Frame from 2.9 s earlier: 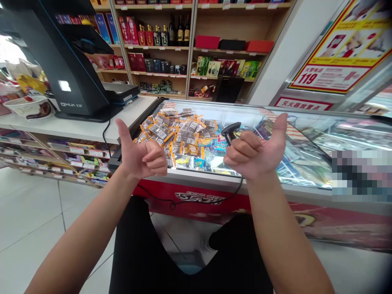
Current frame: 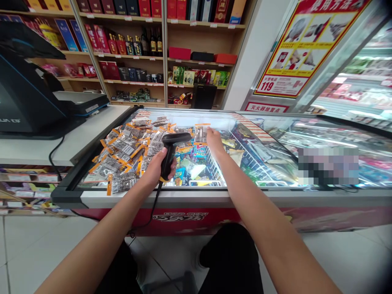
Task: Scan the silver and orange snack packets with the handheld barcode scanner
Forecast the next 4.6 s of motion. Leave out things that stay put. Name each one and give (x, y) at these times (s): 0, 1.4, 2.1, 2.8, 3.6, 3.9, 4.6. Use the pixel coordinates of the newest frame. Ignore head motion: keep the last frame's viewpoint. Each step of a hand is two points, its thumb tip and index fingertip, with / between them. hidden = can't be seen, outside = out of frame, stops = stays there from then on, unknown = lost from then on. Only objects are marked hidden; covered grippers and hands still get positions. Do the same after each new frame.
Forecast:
black handheld barcode scanner: (170, 150) (167, 144) (176, 154) (175, 152) (173, 151) (169, 147) (160, 139)
silver and orange snack packet: hidden (196, 140) (198, 144) (198, 145) (204, 144) (226, 140) (230, 143)
left hand: (168, 146)/(171, 162) (165, 140)/(169, 154) (173, 151)/(176, 167) (172, 150)/(169, 167) (171, 149)/(167, 167) (168, 145)/(166, 162) (158, 137)/(163, 150)

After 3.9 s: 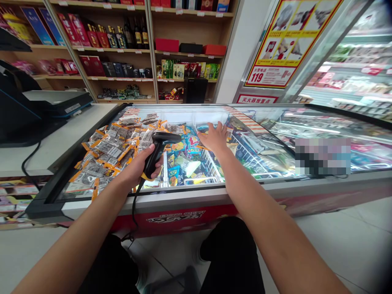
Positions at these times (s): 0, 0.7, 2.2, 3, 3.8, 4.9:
black handheld barcode scanner: (158, 147) (148, 138) (162, 151) (163, 150) (144, 137) (158, 145)
silver and orange snack packet: (176, 129) (176, 129) (186, 139) (186, 140) (228, 132) (236, 143)
silver and orange snack packet: hidden hidden hidden hidden (166, 131) (183, 129)
left hand: (157, 145)/(157, 164) (146, 136)/(153, 150) (162, 148)/(159, 168) (163, 148)/(159, 164) (141, 133)/(149, 148) (156, 142)/(156, 160)
right hand: (199, 133)/(208, 128) (182, 133)/(181, 128) (190, 137)/(182, 133) (189, 137)/(181, 134) (202, 133)/(201, 128) (189, 127)/(191, 130)

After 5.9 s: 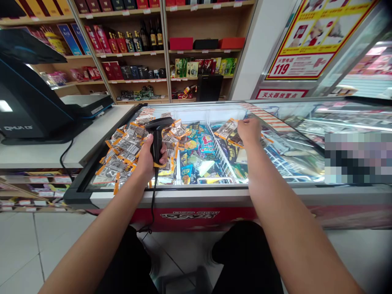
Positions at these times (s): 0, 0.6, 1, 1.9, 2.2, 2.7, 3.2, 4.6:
black handheld barcode scanner: (157, 136) (160, 137) (168, 140) (174, 144) (174, 143) (161, 136) (162, 137) (158, 135)
silver and orange snack packet: (179, 131) (179, 134) (205, 128) (202, 141) (203, 140) (236, 138) (236, 138) hidden
silver and orange snack packet: hidden hidden hidden hidden hidden (177, 136) (181, 137) (220, 131)
left hand: (154, 132)/(161, 144) (157, 133)/(165, 145) (165, 138)/(168, 158) (171, 144)/(171, 163) (170, 143)/(172, 161) (158, 132)/(164, 148) (159, 134)/(165, 149) (153, 132)/(162, 149)
right hand: (242, 120)/(243, 118) (186, 135)/(187, 139) (217, 116)/(218, 122) (203, 124)/(205, 131) (206, 124)/(205, 129) (202, 128)/(197, 123) (185, 146)/(187, 128) (178, 142)/(186, 150)

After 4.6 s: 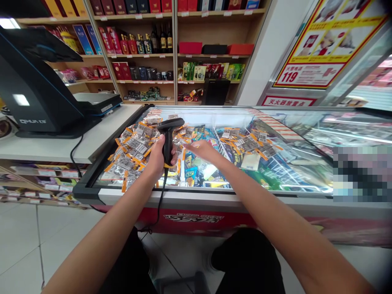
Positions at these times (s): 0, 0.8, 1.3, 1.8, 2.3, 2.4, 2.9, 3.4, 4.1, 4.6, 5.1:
black handheld barcode scanner: (168, 136) (187, 150) (172, 136) (171, 136) (183, 148) (185, 148) (163, 135) (167, 135) (186, 149) (159, 131) (160, 129)
silver and orange snack packet: (180, 145) (211, 135) (230, 137) (232, 134) hidden hidden hidden hidden hidden hidden hidden
silver and orange snack packet: hidden hidden hidden (183, 140) (206, 131) (206, 130) (230, 133) (230, 133) hidden hidden hidden
silver and orange snack packet: hidden hidden hidden hidden hidden hidden hidden (184, 143) (208, 134) (220, 139) (220, 139)
left hand: (165, 132)/(171, 150) (188, 149)/(182, 161) (170, 134)/(173, 149) (170, 133)/(173, 148) (186, 147)/(180, 164) (186, 147)/(181, 165) (161, 130)/(168, 143) (165, 132)/(170, 146) (186, 149)/(181, 161) (153, 128)/(164, 143) (155, 132)/(166, 142)
right hand: (186, 144)/(193, 152) (215, 128)/(217, 131) (225, 127)/(229, 121) (187, 139)/(191, 142) (214, 127)/(216, 131) (214, 127)/(216, 130) (195, 137)/(198, 137) (189, 142)/(190, 139) (212, 124)/(211, 126) (175, 158)/(174, 160) (160, 174)/(160, 169)

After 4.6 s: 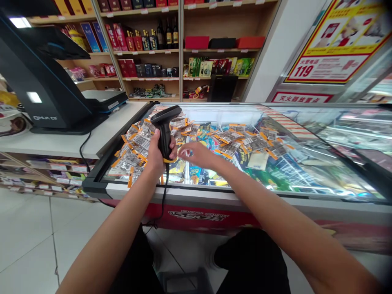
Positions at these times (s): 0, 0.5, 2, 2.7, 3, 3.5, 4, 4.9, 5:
black handheld barcode scanner: (164, 128) (165, 126) (190, 147) (125, 142) (95, 154) (103, 154) (116, 147) (188, 137) (189, 136)
silver and orange snack packet: (138, 174) hidden (215, 129) (221, 137) (221, 137) (221, 137) hidden hidden hidden
silver and orange snack packet: hidden hidden (125, 177) (125, 177) (125, 177) (124, 174) (162, 148) (217, 126) (217, 125)
left hand: (158, 125)/(169, 140) (161, 129)/(172, 139) (191, 148)/(185, 158) (118, 145)/(136, 152) (85, 157)/(109, 154) (94, 158)/(113, 165) (110, 150)/(126, 159) (185, 137)/(185, 146) (185, 137)/(186, 146)
right hand: (180, 156)/(179, 157) (165, 171)/(165, 166) (219, 118)/(215, 122) (158, 167)/(159, 164) (127, 177)/(142, 170) (133, 173)/(136, 172) (170, 133)/(167, 134) (222, 115)/(220, 116) (222, 114)/(220, 115)

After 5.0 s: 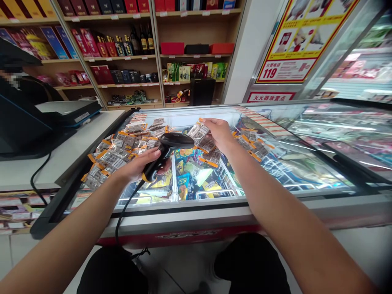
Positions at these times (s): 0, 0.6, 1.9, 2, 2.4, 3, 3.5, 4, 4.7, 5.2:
black handheld barcode scanner: (166, 149) (143, 136) (151, 142) (151, 142) (144, 138) (144, 137) (146, 138) (155, 145) (126, 130) (131, 130)
silver and orange snack packet: (198, 132) (211, 143) hidden hidden hidden hidden hidden hidden hidden hidden
silver and orange snack packet: hidden (163, 135) (185, 139) (185, 140) (198, 133) (204, 139) hidden hidden hidden hidden
silver and orange snack packet: hidden hidden hidden hidden hidden (176, 138) (184, 131) (189, 140) (194, 134) (194, 134)
left hand: (161, 152)/(165, 161) (134, 127)/(143, 142) (145, 143)/(156, 152) (145, 143)/(156, 152) (138, 138)/(152, 144) (138, 133)/(151, 142) (141, 137)/(151, 144) (152, 144)/(160, 153) (117, 121)/(132, 137) (122, 122)/(137, 135)
right hand: (202, 120)/(200, 121) (177, 137)/(173, 132) (193, 125)/(187, 123) (192, 127)/(187, 124) (210, 121)/(203, 118) (171, 145)/(174, 140) (188, 130)/(193, 115) (190, 126)/(184, 125) (199, 126)/(197, 119) (164, 156)/(169, 153)

